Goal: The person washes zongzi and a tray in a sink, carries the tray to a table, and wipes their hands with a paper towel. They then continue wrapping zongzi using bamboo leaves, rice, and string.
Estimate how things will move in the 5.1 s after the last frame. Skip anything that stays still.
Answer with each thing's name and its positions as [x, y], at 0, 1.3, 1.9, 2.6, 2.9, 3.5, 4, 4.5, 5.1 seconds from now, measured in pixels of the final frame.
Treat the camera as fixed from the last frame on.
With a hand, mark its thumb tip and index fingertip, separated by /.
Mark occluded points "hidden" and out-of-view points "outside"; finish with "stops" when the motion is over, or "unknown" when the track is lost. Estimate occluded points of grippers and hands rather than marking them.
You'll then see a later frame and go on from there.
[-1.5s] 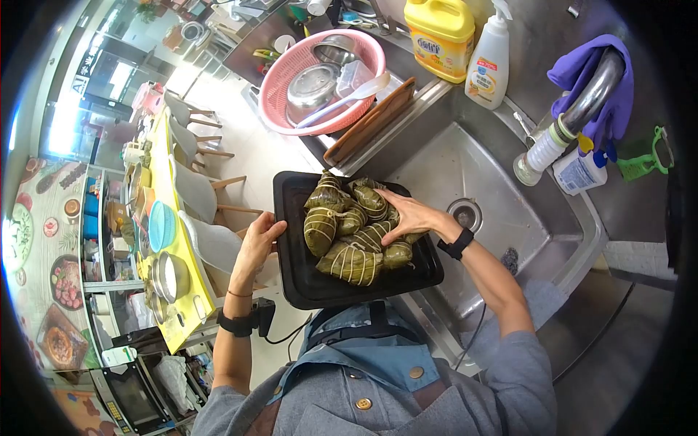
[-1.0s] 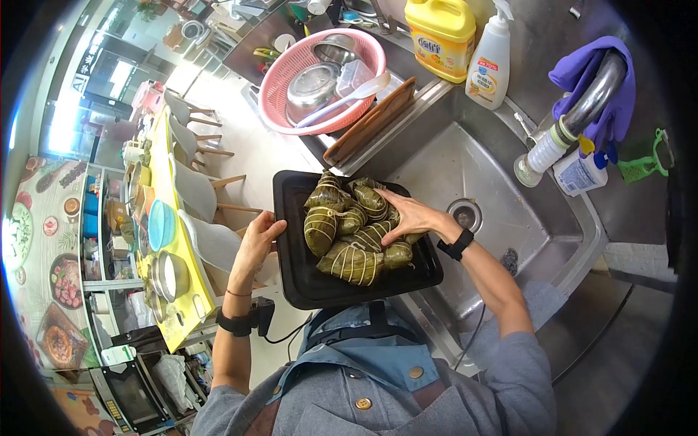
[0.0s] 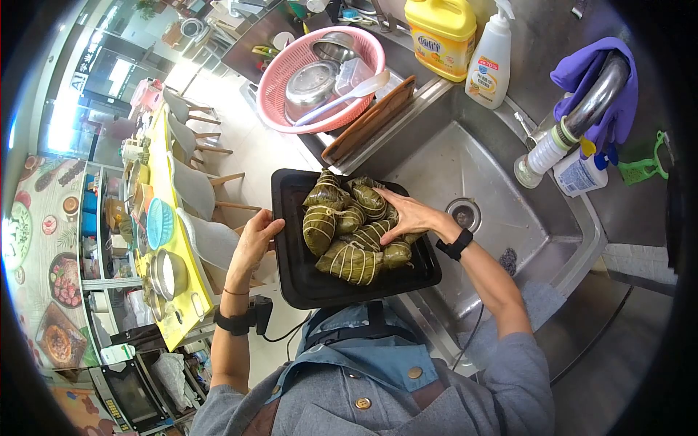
black baking tray: [356, 238] [342, 234] [321, 251] [198, 360] [198, 381] [174, 353] [171, 332] stops
string-tied zongzi: [325, 191] [311, 196] [280, 221] [177, 365] [185, 392] [166, 363] [167, 340] [157, 342] [158, 342]
string-tied zongzi: [364, 184] [358, 188] [299, 204] [174, 339] [180, 370] [163, 348] [161, 328] stops
string-tied zongzi: [370, 199] [354, 211] [310, 220] [181, 347] [184, 375] [165, 350] [163, 328] stops
string-tied zongzi: [349, 219] [334, 223] [308, 238] [189, 362] [193, 386] [171, 357] [169, 334] stops
string-tied zongzi: [318, 229] [304, 231] [291, 252] [194, 379] [201, 404] [176, 369] [174, 345] [161, 343] [160, 343]
string-tied zongzi: [370, 233] [351, 245] [336, 250] [199, 358] [196, 381] [171, 351] [169, 327] stops
string-tied zongzi: [350, 263] [336, 261] [331, 273] [217, 370] [215, 389] [183, 355] [178, 332] [165, 329] [165, 327]
string-tied zongzi: [396, 254] [383, 258] [370, 252] [206, 343] [196, 367] [171, 340] [168, 317] stops
string-tied zongzi: [411, 233] [417, 270] [413, 252] [215, 325] [198, 351] [170, 328] [167, 306] stops
left hand: [282, 219]/[283, 223] [280, 224]/[283, 225] [261, 259]/[263, 260] [196, 388]/[198, 388] [204, 410]/[205, 410] [178, 376]/[179, 377] [175, 354]/[176, 355] [162, 346]/[157, 339] [162, 345]/[159, 339]

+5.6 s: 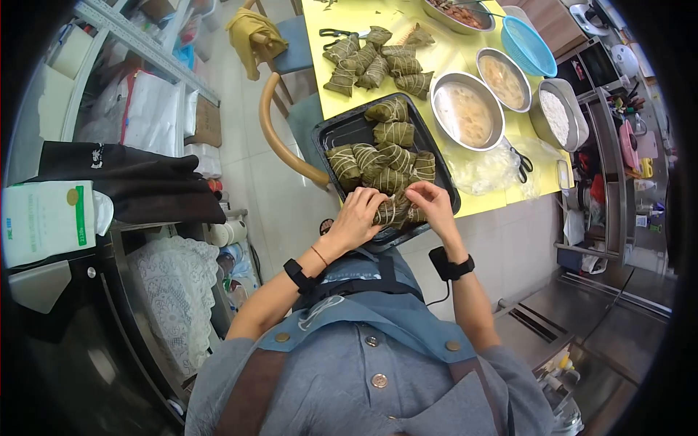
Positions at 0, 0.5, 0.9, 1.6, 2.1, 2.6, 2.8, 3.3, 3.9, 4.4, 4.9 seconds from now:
string-tied zongzi: [389, 211] [374, 214] [380, 219] [388, 225] stops
string-tied zongzi: [369, 159] [369, 159] [369, 159] [369, 159] [372, 158] [372, 143] [374, 145] [381, 149] [372, 155] stops
string-tied zongzi: [423, 168] [423, 168] [423, 168] [424, 169] [432, 173] [452, 188] [461, 187] [464, 178] [458, 187] [445, 197] [445, 197]
left hand: [379, 225]/[385, 200] [367, 229]/[367, 205] [383, 228]/[362, 216] [391, 197]/[382, 181] [379, 172]/[377, 146] [378, 149]/[373, 130] [379, 152]/[376, 131] [409, 176]/[406, 141] [376, 169]/[364, 139] [365, 178]/[352, 147] [359, 133]/[356, 122]
right hand: [408, 193]/[408, 190] [423, 210]/[429, 192] [413, 220]/[419, 195] [425, 174]/[446, 161] [433, 175]/[449, 160] [451, 191]/[469, 181] [465, 192]/[475, 181] [481, 178]/[447, 162] [462, 193]/[465, 178] [455, 212]/[462, 192] [424, 179]/[431, 162]

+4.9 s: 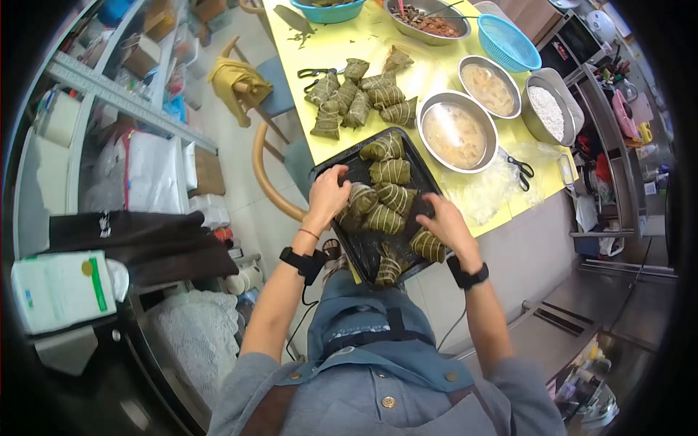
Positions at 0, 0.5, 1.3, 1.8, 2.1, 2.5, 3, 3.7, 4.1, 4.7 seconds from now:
string-tied zongzi: [390, 171] [390, 171] [390, 171] [390, 171] [390, 171] [390, 171] [387, 173] [442, 203] [458, 215] [437, 191]
string-tied zongzi: [383, 147] [388, 147] [366, 147] [369, 152] [373, 161] [378, 132] [375, 134] [406, 142] [400, 135] [389, 144]
left hand: [350, 181]/[346, 169] [387, 161]/[375, 137] [350, 155]/[350, 114] [342, 150]/[369, 125] [370, 144]/[395, 139] [382, 136]/[386, 99] [380, 137]/[382, 105] [412, 153]/[403, 117] [404, 141]/[401, 114] [390, 207]/[401, 184]
right hand: [421, 218]/[426, 199] [400, 265]/[414, 252] [361, 168]/[401, 148] [338, 150]/[364, 138] [348, 175]/[364, 155] [401, 184]/[420, 184] [386, 162]/[410, 177] [450, 204]/[459, 204] [470, 218]/[459, 203] [433, 191]/[461, 185]

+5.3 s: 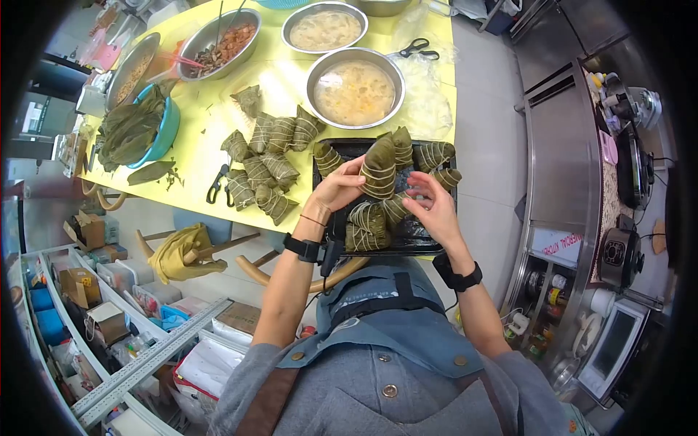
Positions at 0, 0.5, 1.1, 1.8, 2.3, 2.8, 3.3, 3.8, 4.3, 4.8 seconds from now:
string-tied zongzi: [368, 238] [368, 238] [368, 238] [368, 238] [368, 238] [368, 238] [375, 237] [357, 218] [348, 227] [340, 225]
string-tied zongzi: [368, 217] [368, 217] [407, 239] [407, 246] stops
string-tied zongzi: [397, 209] [397, 209] [397, 209] [397, 209] [389, 211] [433, 196] [443, 203] [415, 215] [388, 228] [372, 242]
string-tied zongzi: [378, 167] [429, 175] [370, 207] [341, 200] [332, 186] stops
left hand: [364, 178]/[382, 155] [408, 188]/[411, 163] [376, 231]/[368, 195] [323, 191]/[340, 191] [333, 182]/[304, 188] [354, 216]/[328, 193] [376, 250]/[380, 224] [353, 209]/[364, 209] [343, 209]/[356, 217] [354, 234]/[321, 210]
right hand: [406, 200]/[413, 175] [431, 173]/[424, 165] [406, 254]/[420, 227] [420, 228]/[422, 202] [397, 211]/[383, 199] [435, 218]/[432, 173] [467, 194]/[432, 176] [424, 203]/[411, 195] [376, 233]/[397, 220] [372, 239]/[388, 221]

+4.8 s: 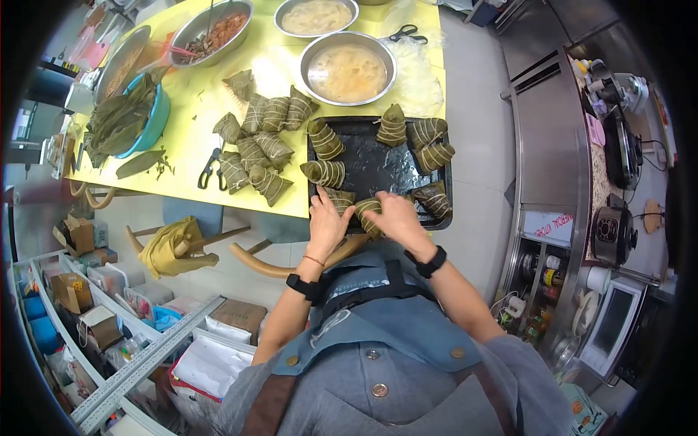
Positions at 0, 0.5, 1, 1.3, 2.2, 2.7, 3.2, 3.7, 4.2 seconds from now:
string-tied zongzi: [433, 198] [431, 196] [440, 216] [402, 320] hidden hidden hidden hidden hidden
string-tied zongzi: [337, 201] [337, 215] [337, 215] hidden hidden hidden hidden hidden hidden
white paper towel: hidden hidden hidden hidden outside outside [310, 431] outside [343, 392]
left hand: [352, 209]/[318, 186] [351, 201]/[347, 191] [323, 191]/[318, 154] [310, 229]/[300, 187] [293, 430]/[290, 422] outside [326, 401]/[328, 400] outside/[326, 434] [341, 388]/[339, 389]
right hand: [371, 212]/[386, 194] [431, 207]/[439, 183] [439, 216]/[440, 186] [428, 190]/[423, 164] [303, 357]/[274, 358] [333, 391]/[307, 388] [334, 362]/[307, 358] [355, 378]/[332, 381] [349, 357]/[326, 354]

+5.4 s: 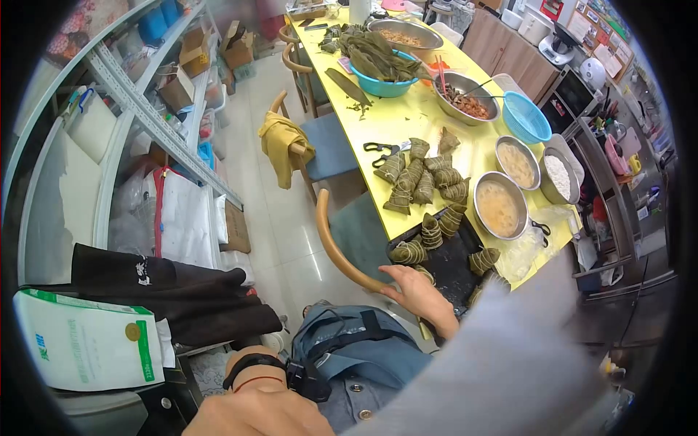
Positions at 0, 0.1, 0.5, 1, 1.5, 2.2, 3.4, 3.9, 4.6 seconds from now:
white paper towel: [513, 365] [535, 362] [390, 126] [263, 90] [276, 65] [310, 48] [300, 19] [304, 19] [315, 32]
left hand: outside outside [167, 281]/[181, 292] [234, 91]/[239, 93] [275, 65]/[280, 62] [308, 45]/[319, 35] [301, 21]/[306, 23] [302, 20]/[307, 24] [320, 27]/[319, 28]
right hand: [385, 291]/[385, 268] [382, 288]/[382, 265] [363, 246]/[368, 225] [281, 114]/[298, 97] [279, 70]/[283, 58] [314, 54]/[319, 54] [299, 17]/[307, 16] [308, 16]/[316, 17] [325, 43]/[340, 40]

